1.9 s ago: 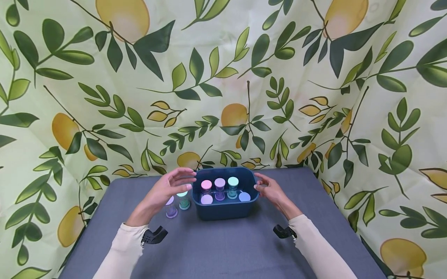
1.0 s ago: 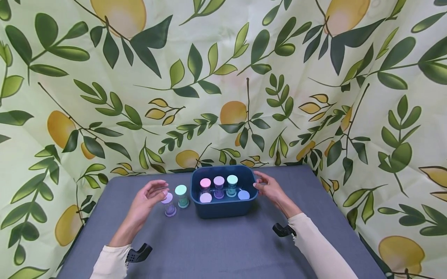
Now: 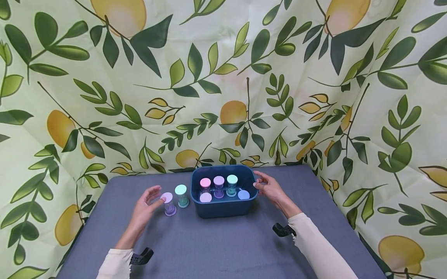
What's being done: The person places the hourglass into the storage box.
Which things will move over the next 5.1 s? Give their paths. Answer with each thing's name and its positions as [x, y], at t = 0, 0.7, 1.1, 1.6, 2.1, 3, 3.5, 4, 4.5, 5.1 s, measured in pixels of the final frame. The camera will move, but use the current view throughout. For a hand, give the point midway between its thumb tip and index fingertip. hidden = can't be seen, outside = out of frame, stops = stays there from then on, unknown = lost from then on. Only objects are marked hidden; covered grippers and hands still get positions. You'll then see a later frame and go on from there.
purple hourglass: [168, 204] [168, 204] [168, 204] [169, 204] [168, 204] [158, 203] [154, 198] [157, 192] [170, 187] [189, 181]
left hand: [162, 193] [167, 199] [168, 200] [168, 201] [168, 201] [158, 200] [152, 194] [156, 188] [170, 182] [190, 177]

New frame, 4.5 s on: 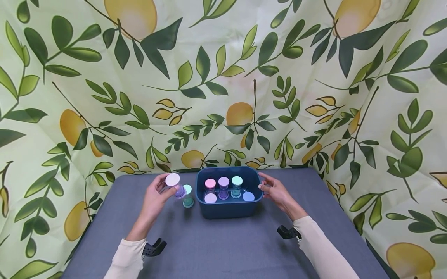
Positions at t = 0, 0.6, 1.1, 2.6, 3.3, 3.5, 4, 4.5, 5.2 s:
purple hourglass: [176, 186] [195, 181] [207, 180] [226, 188] [230, 191] [230, 192] [232, 194] [234, 196] [236, 199]
left hand: [176, 182] [196, 177] [209, 175] [231, 186] [234, 190] [234, 192] [236, 195] [239, 197] [239, 201]

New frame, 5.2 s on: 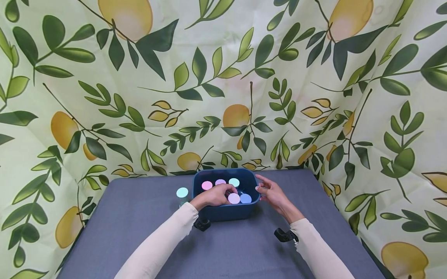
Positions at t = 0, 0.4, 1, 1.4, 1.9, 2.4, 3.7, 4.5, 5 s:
left hand: [236, 203] [235, 203] [234, 202] [235, 202] [231, 200] [224, 195] [194, 187] [183, 184] [184, 191]

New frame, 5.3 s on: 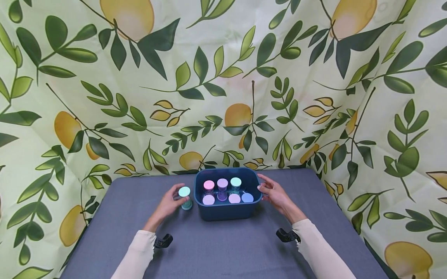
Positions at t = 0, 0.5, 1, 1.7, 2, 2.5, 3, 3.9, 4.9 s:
green hourglass: [185, 198] [185, 198] [185, 198] [181, 190] [180, 185] [182, 178] [195, 174] [215, 185] [221, 191]
left hand: [187, 193] [187, 196] [188, 195] [183, 186] [182, 181] [185, 174] [198, 170] [219, 181] [225, 189]

